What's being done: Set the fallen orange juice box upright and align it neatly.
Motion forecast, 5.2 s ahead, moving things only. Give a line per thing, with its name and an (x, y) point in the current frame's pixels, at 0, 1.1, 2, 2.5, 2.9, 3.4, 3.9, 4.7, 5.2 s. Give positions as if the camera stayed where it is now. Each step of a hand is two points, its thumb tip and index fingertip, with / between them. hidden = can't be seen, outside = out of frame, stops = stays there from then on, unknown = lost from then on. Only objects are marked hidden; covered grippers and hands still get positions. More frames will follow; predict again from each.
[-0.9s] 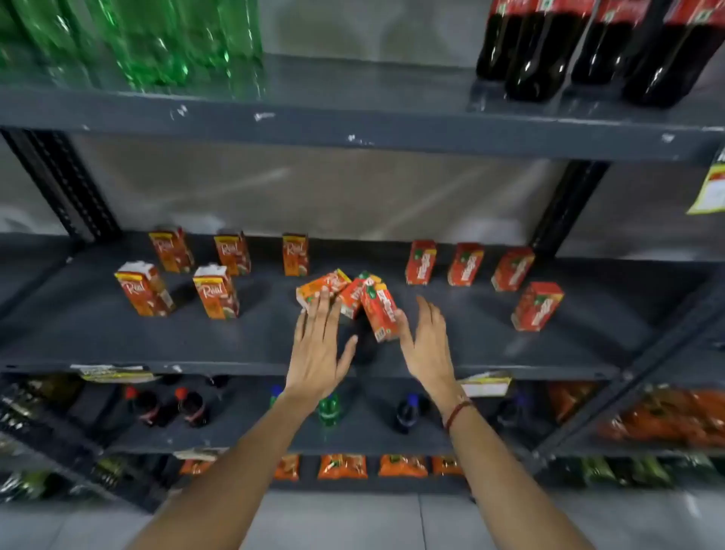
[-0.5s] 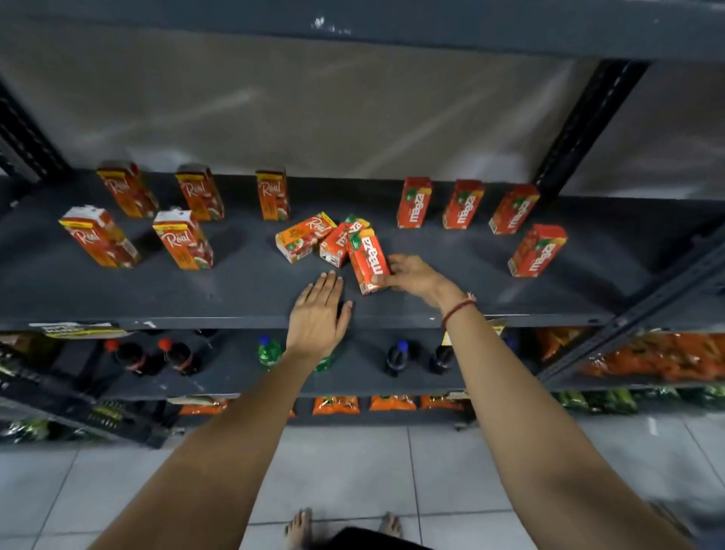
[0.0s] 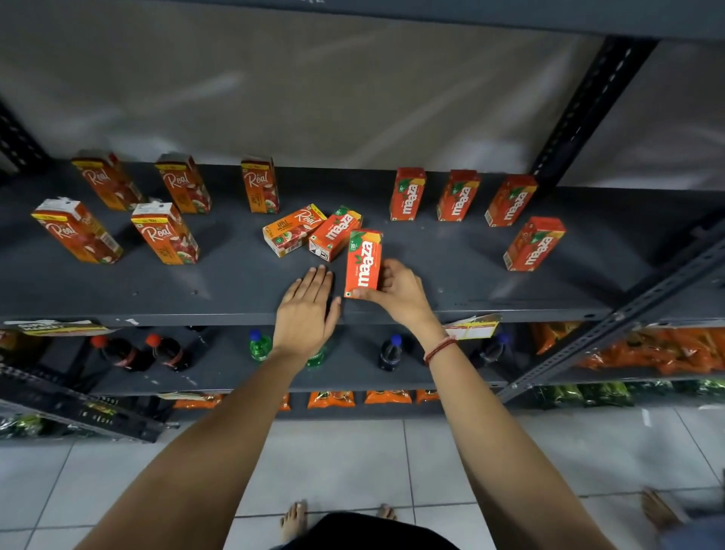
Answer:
orange Maaza juice box: (362, 264) (442, 240) (476, 239) stops
orange Maaza juice box: (334, 232) (334, 232) (334, 232) (335, 232) (330, 227) (319, 252) (314, 259) (413, 237) (411, 236)
left hand: (335, 297)/(325, 280) (336, 297)/(325, 281) (335, 298)/(323, 282) (298, 294)/(288, 276) stops
right hand: (353, 293)/(373, 270) (428, 271)/(449, 249) (428, 263)/(441, 263) (308, 240)/(337, 244) (297, 241)/(332, 240) (295, 281)/(326, 264) (294, 288)/(325, 267) (400, 262)/(417, 240) (410, 263)/(426, 257)

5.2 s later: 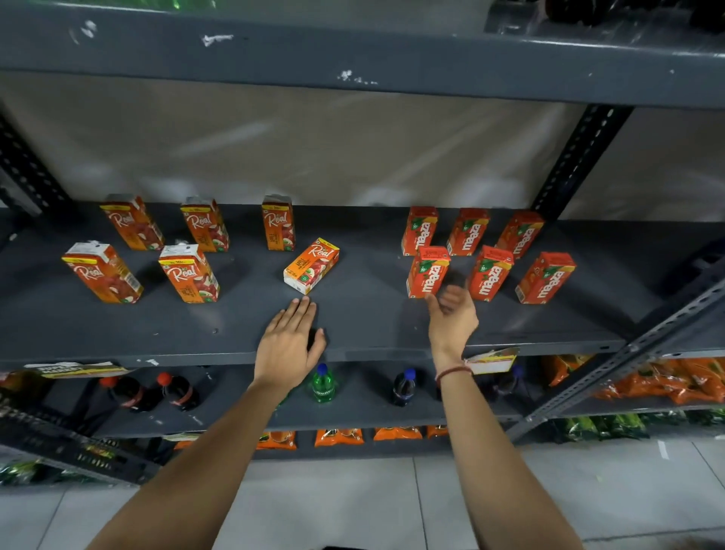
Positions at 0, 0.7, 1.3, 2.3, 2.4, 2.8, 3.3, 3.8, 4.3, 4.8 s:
orange Real juice box: (312, 264) (313, 260) (301, 259) (274, 271) (273, 271) (281, 259) (277, 271) (273, 275) stops
left hand: (320, 329)/(308, 310) (252, 327)/(242, 306) (249, 328)/(242, 313) (248, 329)/(242, 312) (248, 329)/(241, 313) (247, 328)/(242, 311) (246, 327)/(243, 310) (246, 330)/(243, 315) (248, 327)/(244, 314) (418, 317)/(395, 288)
right hand: (427, 298)/(442, 292) (280, 262)/(324, 268) (274, 273)/(302, 268) (259, 310)/(278, 292) (258, 308)/(278, 290) (265, 294)/(286, 276) (258, 299)/(282, 272) (265, 303)/(282, 279) (303, 297)/(318, 277) (468, 302)/(495, 300)

